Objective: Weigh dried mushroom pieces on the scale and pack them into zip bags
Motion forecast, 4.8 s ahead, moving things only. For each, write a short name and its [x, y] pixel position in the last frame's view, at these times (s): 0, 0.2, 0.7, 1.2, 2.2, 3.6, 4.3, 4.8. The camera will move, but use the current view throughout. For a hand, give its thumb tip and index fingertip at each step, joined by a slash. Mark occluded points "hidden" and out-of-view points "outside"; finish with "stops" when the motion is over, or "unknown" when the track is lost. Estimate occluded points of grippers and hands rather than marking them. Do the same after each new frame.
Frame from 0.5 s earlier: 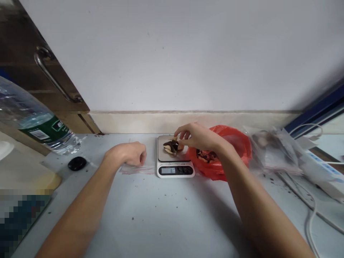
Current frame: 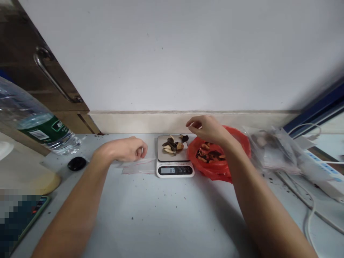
clear zip bag: [138, 159] [140, 149] [156, 142] [149, 142] [146, 148] [149, 150] [150, 149] [152, 145]
bunch of tan and brown dried mushroom pieces: [173, 147] [173, 147] [173, 147] [173, 147] [169, 143] [144, 159] [145, 158] [146, 157]
dark dried mushroom piece: [184, 138] [184, 138] [184, 138] [184, 138] [184, 138] [184, 138] [161, 136] hidden
left hand: [134, 161]/[139, 160] [140, 150]/[140, 145] [160, 139]/[154, 117] [154, 155]/[154, 131] [155, 156]/[152, 136] [166, 157]/[159, 142] [161, 159]/[163, 142] [161, 146]/[162, 127]
right hand: [192, 129]/[183, 128] [182, 124]/[174, 125] [161, 137]/[162, 137] [186, 134]/[179, 131] [164, 149]/[168, 134] [167, 139]/[162, 130] [168, 133]/[163, 132] [169, 138]/[164, 138]

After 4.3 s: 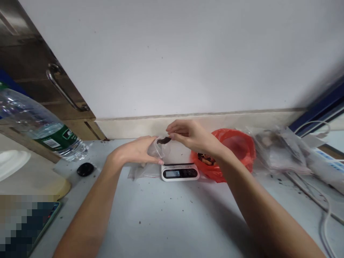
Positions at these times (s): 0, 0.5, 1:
clear zip bag: [154, 153] [156, 149] [171, 145]
bunch of tan and brown dried mushroom pieces: [150, 162] [151, 161] [171, 153]
left hand: [166, 162]/[166, 146] [165, 150]/[165, 131] [160, 131]/[157, 132]
right hand: [172, 137]/[166, 137] [172, 142]/[168, 142] [175, 136]/[185, 134]

